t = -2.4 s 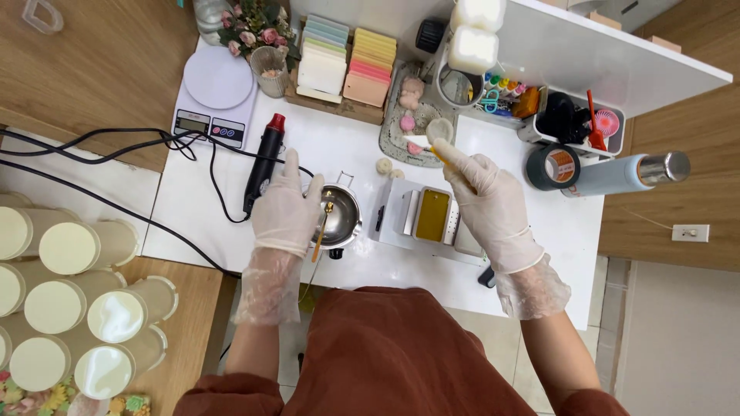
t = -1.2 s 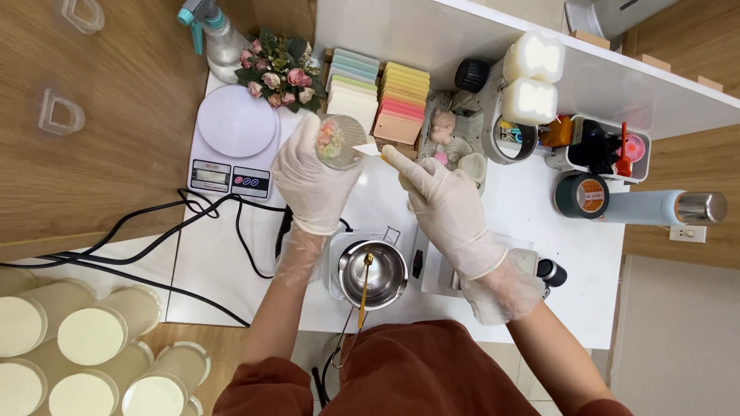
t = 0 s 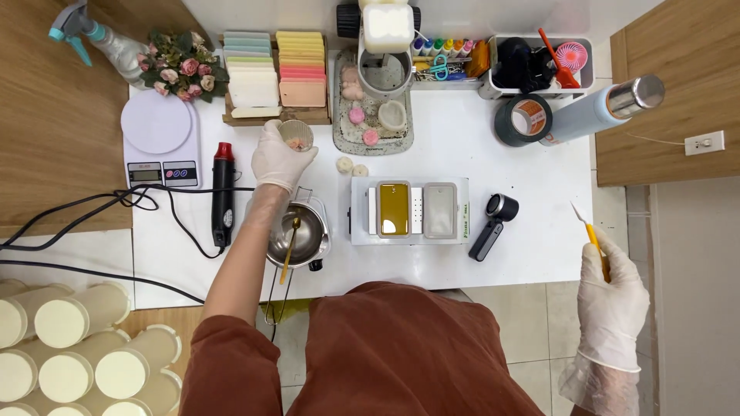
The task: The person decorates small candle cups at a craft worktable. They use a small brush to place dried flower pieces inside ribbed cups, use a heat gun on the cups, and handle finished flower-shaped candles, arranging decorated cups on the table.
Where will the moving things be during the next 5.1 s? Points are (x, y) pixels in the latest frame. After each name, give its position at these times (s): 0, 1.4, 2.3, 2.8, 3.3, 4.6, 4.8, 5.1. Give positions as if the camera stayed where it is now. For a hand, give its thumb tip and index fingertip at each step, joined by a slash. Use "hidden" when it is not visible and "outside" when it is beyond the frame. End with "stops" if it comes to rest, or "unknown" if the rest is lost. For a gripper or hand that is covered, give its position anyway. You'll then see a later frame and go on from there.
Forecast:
yellow brush with white silicone tips: (594, 240) (533, 189) (547, 204) (536, 201) (524, 203) (524, 206) (523, 204) (504, 161)
round cream wax piece: (345, 165) hidden hidden (317, 182) hidden (304, 220) stops
round cream wax piece: (360, 171) hidden hidden (321, 212) hidden (302, 238) stops
left hand: (316, 149)/(279, 123) (351, 172)/(368, 166) (353, 169)/(356, 161) (307, 187)/(323, 174) (296, 232)/(286, 224) (303, 276)/(272, 279) (300, 278)/(272, 278) (295, 287)/(269, 288)
right hand: (585, 248)/(595, 233) (524, 196)/(526, 188) (540, 211)/(542, 205) (527, 205)/(530, 198) (518, 205)/(521, 195) (517, 209)/(518, 201) (512, 206)/(515, 196) (483, 165)/(493, 165)

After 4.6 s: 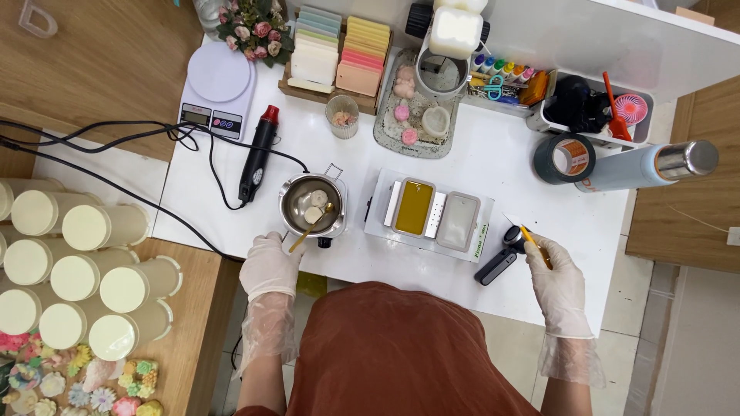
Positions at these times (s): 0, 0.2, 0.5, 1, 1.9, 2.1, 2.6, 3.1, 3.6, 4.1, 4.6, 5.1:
yellow brush with white silicone tips: (533, 242) (532, 239) (522, 191) (414, 143) (515, 170) (515, 193) (497, 192) (497, 210) stops
small translucent cup: (435, 121) (435, 121) (435, 121) (435, 121) (435, 121) (435, 121) (435, 121) (435, 121) (420, 117) (503, 136) (503, 305) (496, 332)
small pink flower candle: (409, 136) (409, 136) (409, 136) (405, 132) (412, 122) stops
left hand: (305, 247)/(277, 241) (301, 247)/(276, 238) (294, 252)/(271, 246) (279, 299)/(260, 299) (363, 283)/(334, 271) (509, 281)/(482, 276) outside/(705, 362) (532, 342)/(512, 329) (315, 392)/(290, 374) (326, 302)/(304, 282) (360, 155)/(330, 102) (355, 119)/(333, 86)
right hand: (528, 246)/(531, 239) (523, 242)/(530, 235) (505, 194)/(516, 197) (406, 153)/(417, 158) (495, 180)/(515, 163) (498, 202)/(517, 185) (487, 200)/(501, 183) (500, 144)/(516, 120) (415, 126)/(418, 94) (502, 122)/(496, 127) (525, 301)/(501, 283) (512, 337)/(501, 315)

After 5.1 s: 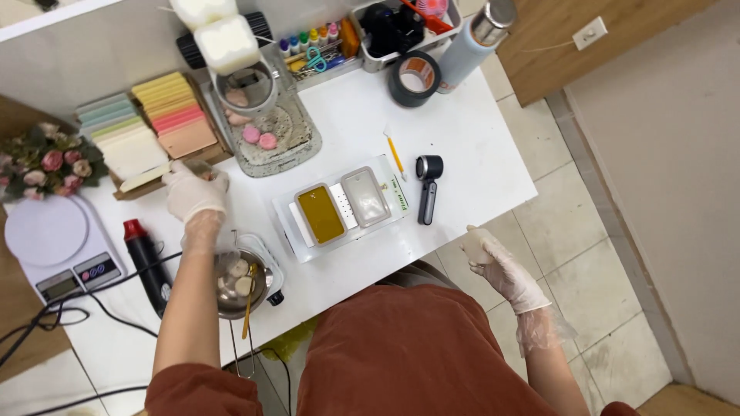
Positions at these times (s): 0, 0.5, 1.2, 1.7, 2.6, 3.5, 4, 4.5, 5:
ribbed glass cup with dried flowers: (202, 176) (202, 202) (447, 319) (487, 249) (471, 198) (448, 177) (459, 177) (499, 170) (496, 148)
small translucent cup: (474, 247) (503, 169) (449, 130) (449, 130) hidden (449, 144) (470, 151) stops
black and gray handheld device: (428, 188) (428, 188) (428, 188) (443, 171) (341, 97) (352, 102) stops
left hand: (224, 174)/(178, 162) (237, 200)/(151, 194) (444, 306)/(408, 339) (490, 244)/(453, 245) (474, 212)/(460, 184) (463, 189)/(415, 170) (472, 181)/(438, 163) (498, 189)/(500, 154) (468, 178)/(445, 138)
right hand: (488, 240)/(469, 229) (491, 180)/(503, 150) (436, 186)/(443, 187) (432, 177)/(432, 169) (350, 106)/(343, 82) (453, 158)/(442, 129) (480, 192)/(468, 140) (501, 191)/(477, 138) (501, 171)/(483, 138)

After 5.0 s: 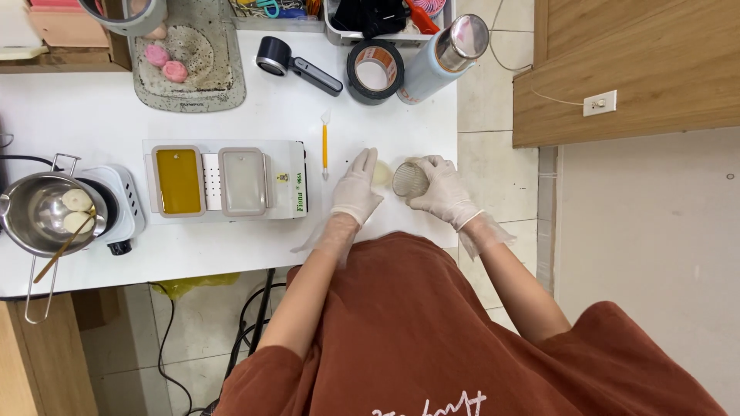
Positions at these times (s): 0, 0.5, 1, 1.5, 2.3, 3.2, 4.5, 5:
ribbed glass cup with dried flowers: (410, 179) (397, 178) (382, 193) (329, 247) (236, 306) (228, 307) (242, 312) (245, 300)
yellow brush with white silicone tips: (325, 146) (325, 146) (325, 146) (325, 146) (339, 101) (304, 325) (268, 312) (274, 283)
small translucent cup: (380, 173) (373, 178) hidden hidden (321, 199) stops
left hand: (381, 197)/(370, 145) (380, 191)/(367, 170) (394, 222)/(351, 155) (367, 267)/(317, 189) (277, 278)/(178, 266) (278, 293)/(165, 286) (295, 295)/(187, 278) (291, 289)/(189, 273)
right hand: (409, 205)/(408, 162) (398, 206)/(391, 161) (376, 227)/(365, 169) (359, 250)/(289, 195) (327, 109)/(329, 98) (294, 338)/(301, 331) (256, 320)/(256, 318) (258, 300)/(263, 300)

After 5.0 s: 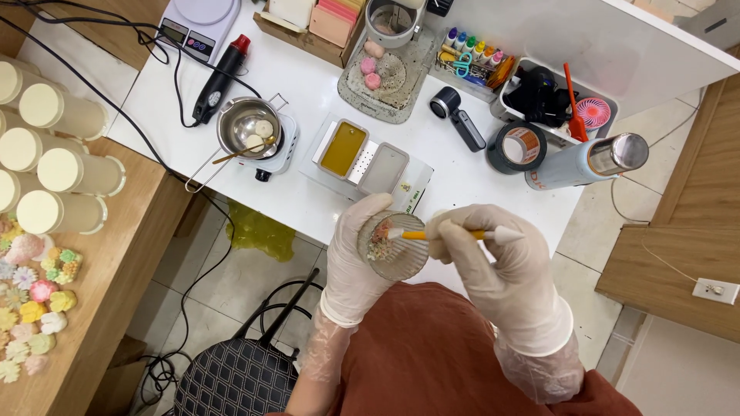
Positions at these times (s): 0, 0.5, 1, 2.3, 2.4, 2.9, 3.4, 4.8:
ribbed glass cup with dried flowers: (393, 244) (401, 215) (417, 207) (440, 222) (441, 222) (445, 223) (450, 226) (425, 239)
yellow brush with white silicone tips: (453, 235) (471, 237) (438, 232) (512, 217) (505, 221) (503, 218) (508, 212) (493, 269)
left hand: (420, 260)/(381, 199) (418, 229)/(377, 183) (413, 213)/(384, 176) (448, 220)/(423, 183) (444, 220)/(421, 181) (452, 226)/(426, 181) (462, 232)/(430, 182) (469, 250)/(422, 194)
right hand: (439, 237)/(434, 242) (465, 231)/(461, 226) (423, 244)/(428, 224) (515, 201)/(498, 209) (516, 200)/(495, 210) (515, 200)/(490, 213) (535, 191)/(506, 207) (463, 270)/(477, 254)

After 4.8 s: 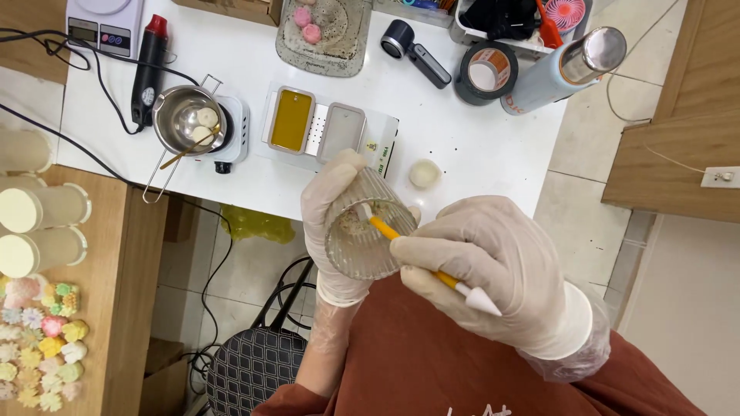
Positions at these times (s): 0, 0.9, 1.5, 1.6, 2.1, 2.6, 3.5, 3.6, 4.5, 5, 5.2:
ribbed glass cup with dried flowers: (368, 226) (372, 219) (369, 220) (369, 220) (388, 223) (385, 220) (409, 226) (411, 225) (402, 221) stops
yellow brush with white silicone tips: (425, 257) (397, 265) (416, 247) (412, 252) (457, 229) (451, 214) (504, 244) (500, 242) (459, 245) (481, 248) (469, 254)
left hand: (421, 225)/(348, 181) (395, 210)/(348, 170) (414, 224)/(341, 170) (404, 216)/(342, 168) (426, 220)/(366, 174) (417, 213)/(363, 169) (434, 214)/(389, 174) (435, 218)/(391, 174) (432, 217)/(380, 170) (425, 209)/(378, 173) (434, 219)/(386, 174)
right hand: (403, 259)/(407, 242) (392, 282)/(378, 252) (412, 267)/(394, 241) (409, 275)/(388, 250) (433, 226)/(431, 225) (428, 212)/(437, 215) (479, 231)/(485, 232) (480, 231)/(478, 228) (437, 233)/(440, 229) (468, 234)/(459, 221) (461, 247)/(448, 237)

